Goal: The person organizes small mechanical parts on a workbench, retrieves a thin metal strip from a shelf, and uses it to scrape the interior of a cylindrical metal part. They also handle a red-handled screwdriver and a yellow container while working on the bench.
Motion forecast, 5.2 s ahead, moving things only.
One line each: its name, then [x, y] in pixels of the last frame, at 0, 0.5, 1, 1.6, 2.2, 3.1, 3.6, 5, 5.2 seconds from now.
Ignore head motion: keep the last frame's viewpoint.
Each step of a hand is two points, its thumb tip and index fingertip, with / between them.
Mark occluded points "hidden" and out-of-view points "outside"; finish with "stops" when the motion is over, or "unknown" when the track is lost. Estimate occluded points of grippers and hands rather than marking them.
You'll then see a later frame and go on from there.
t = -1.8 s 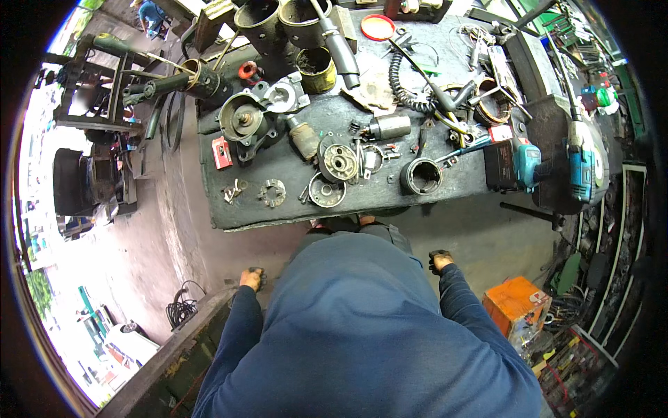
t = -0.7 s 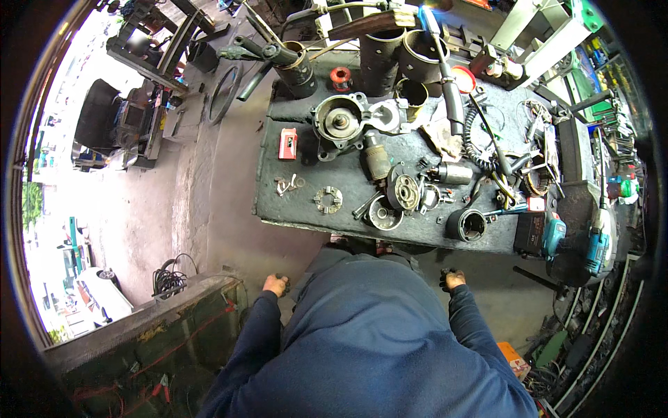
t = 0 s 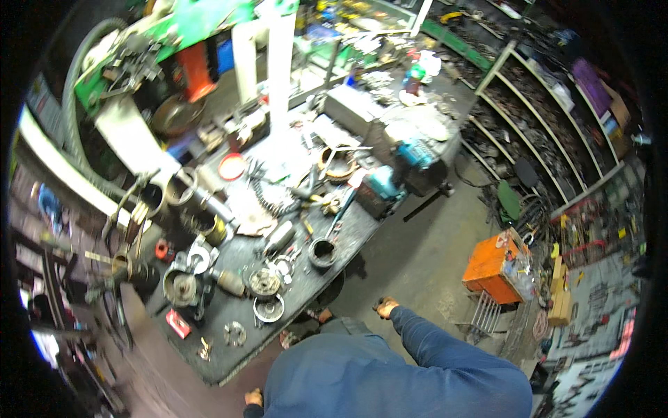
round metal gear plate: [264, 282] [264, 282] [264, 282] [264, 282] [264, 282] [264, 282] [268, 287] [172, 323] [172, 323]
left hand: [259, 389]/[262, 390] [252, 370]/[254, 370] [254, 372]/[253, 378] [288, 397]/[291, 401] [224, 371]/[208, 371] [259, 318]/[245, 312] [269, 290]/[254, 288] [295, 321]/[264, 293] [284, 327]/[250, 304]
right hand: [371, 307]/[377, 308] [376, 322]/[379, 326] [376, 303]/[379, 304] [357, 287]/[361, 288] [364, 285]/[363, 282] [376, 301]/[378, 300] [379, 298]/[382, 294] [381, 304]/[381, 304] [374, 293]/[377, 293]

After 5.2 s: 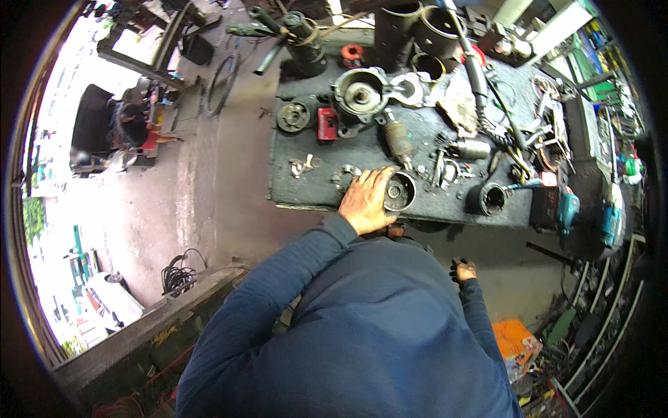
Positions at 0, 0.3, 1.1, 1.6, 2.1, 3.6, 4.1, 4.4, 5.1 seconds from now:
round metal end cap: [398, 191] [287, 132] [288, 112] stops
thin metal ring plate: [449, 171] [449, 171] [449, 171] [449, 171] [449, 171] [436, 178] [439, 171] [373, 184] [289, 105]
left hand: [389, 212]/[387, 166] [304, 148]/[264, 117] [400, 211]/[401, 188] [450, 178]/[435, 164] [429, 196]/[418, 186] [430, 196]/[421, 169] [446, 195]/[434, 153] [381, 193]/[370, 166] [297, 119]/[289, 78]
right hand: [452, 258]/[452, 260] [448, 258]/[450, 259] [445, 269]/[443, 272] [454, 251]/[459, 245] [460, 183]/[461, 178] [490, 188]/[487, 190] [485, 183]/[480, 183] [429, 194]/[430, 173] [440, 216]/[446, 211]

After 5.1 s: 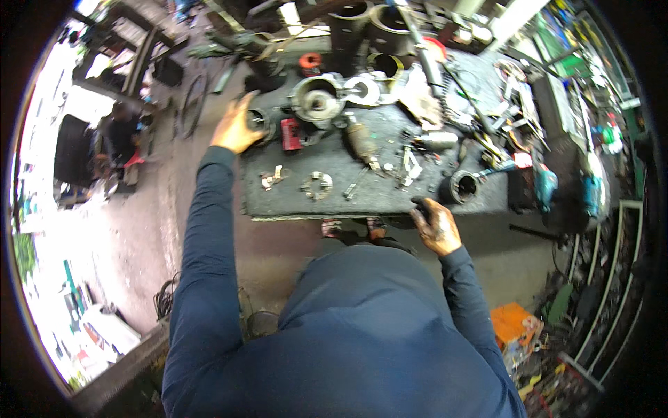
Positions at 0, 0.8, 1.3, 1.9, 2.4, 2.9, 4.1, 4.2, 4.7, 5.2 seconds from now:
silver starter solenoid: [437, 141] [431, 142] [414, 166] [436, 147] stops
motor armature: [360, 140] [360, 140] [360, 140] [376, 163] [257, 150] [261, 159] [261, 166] stops
dark cylindrical motor housing: [460, 187] [460, 187] [460, 187] [460, 187] [460, 187] [460, 187] [460, 187] [462, 191] [460, 187] [401, 206]
left hand: [263, 133]/[252, 94] [273, 230]/[248, 207] [275, 239]/[251, 220] [276, 232]/[253, 214] [271, 194]/[248, 177] [270, 188]/[251, 172] [250, 187]/[227, 180] [250, 188]/[225, 183] [274, 223]/[250, 209] [282, 220]/[264, 202]
right hand: [414, 211]/[419, 205] [440, 148]/[431, 130] [400, 150]/[408, 118] [373, 171]/[377, 163] [265, 168]/[286, 148] [287, 167]/[277, 142] [454, 215]/[480, 196] [451, 207]/[484, 181] [448, 196]/[472, 171] [396, 223]/[415, 182]

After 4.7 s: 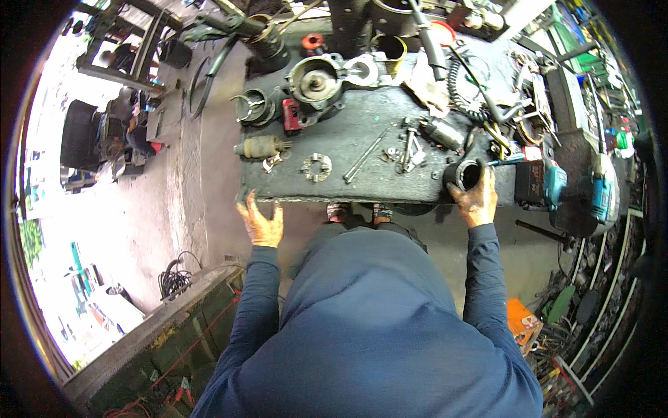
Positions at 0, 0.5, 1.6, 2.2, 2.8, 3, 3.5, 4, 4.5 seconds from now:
dark cylindrical motor housing: [466, 177] [400, 192] [379, 170] [357, 177] [372, 177] [374, 173] [376, 170] [371, 171] [371, 171]
left hand: [275, 204]/[252, 189] [283, 201]/[265, 182] [378, 190]/[375, 150] [348, 192]/[372, 152] [358, 175]/[387, 173] [346, 177]/[387, 152] [365, 191]/[370, 140] [342, 199]/[336, 168] [313, 218]/[308, 199]
right hand: [453, 185]/[479, 161] [397, 209]/[418, 168] [427, 275]/[439, 266] [431, 261]/[439, 255] [422, 268]/[429, 264] [417, 273]/[423, 271] [424, 278]/[427, 277] [438, 273]/[440, 274] [491, 234]/[482, 233]

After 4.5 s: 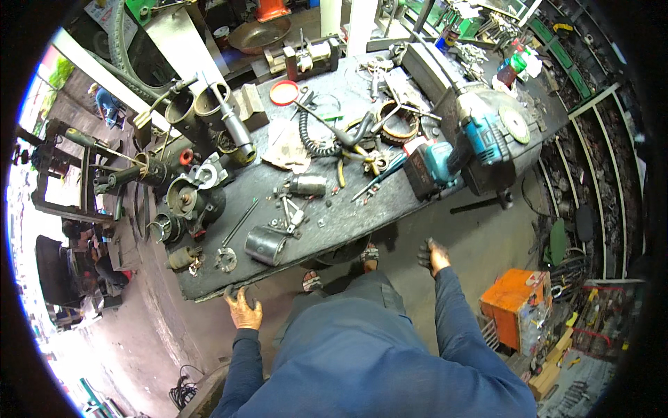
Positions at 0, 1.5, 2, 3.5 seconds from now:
left hand: [255, 300]/[243, 286] [332, 265]/[327, 263] [401, 245]/[393, 242] [471, 229]/[462, 232]
right hand: [430, 238]/[423, 241] [458, 277]/[458, 281] [482, 296]/[480, 296] [533, 190]/[531, 195]

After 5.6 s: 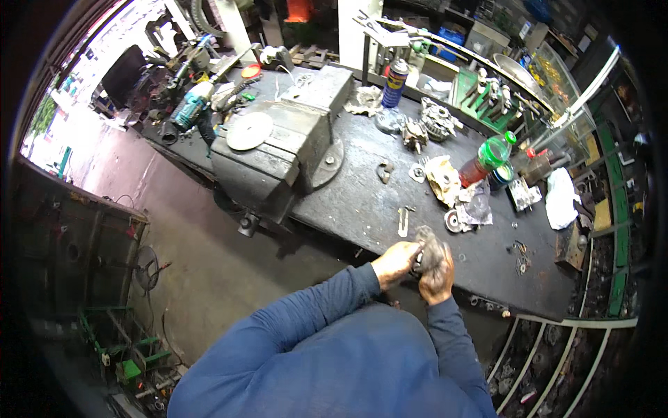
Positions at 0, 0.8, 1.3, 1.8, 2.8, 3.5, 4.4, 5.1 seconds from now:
dirty gray-brown rag: [429, 252] [402, 236] [476, 278] [529, 331] [558, 319] [560, 286] [567, 281] hidden
left hand: [420, 243]/[429, 254] [397, 227]/[412, 226] [483, 266]/[489, 270] [520, 325]/[519, 323] [560, 313]/[556, 314] [551, 282]/[556, 270] [566, 285]/[567, 278] [584, 228]/[584, 216]
right hand: [428, 258]/[429, 236] [398, 258]/[412, 232] [468, 291]/[494, 273] [532, 336]/[534, 326] [554, 322]/[566, 306] [590, 285]/[588, 283] [609, 243]/[608, 241] [635, 173]/[636, 173]

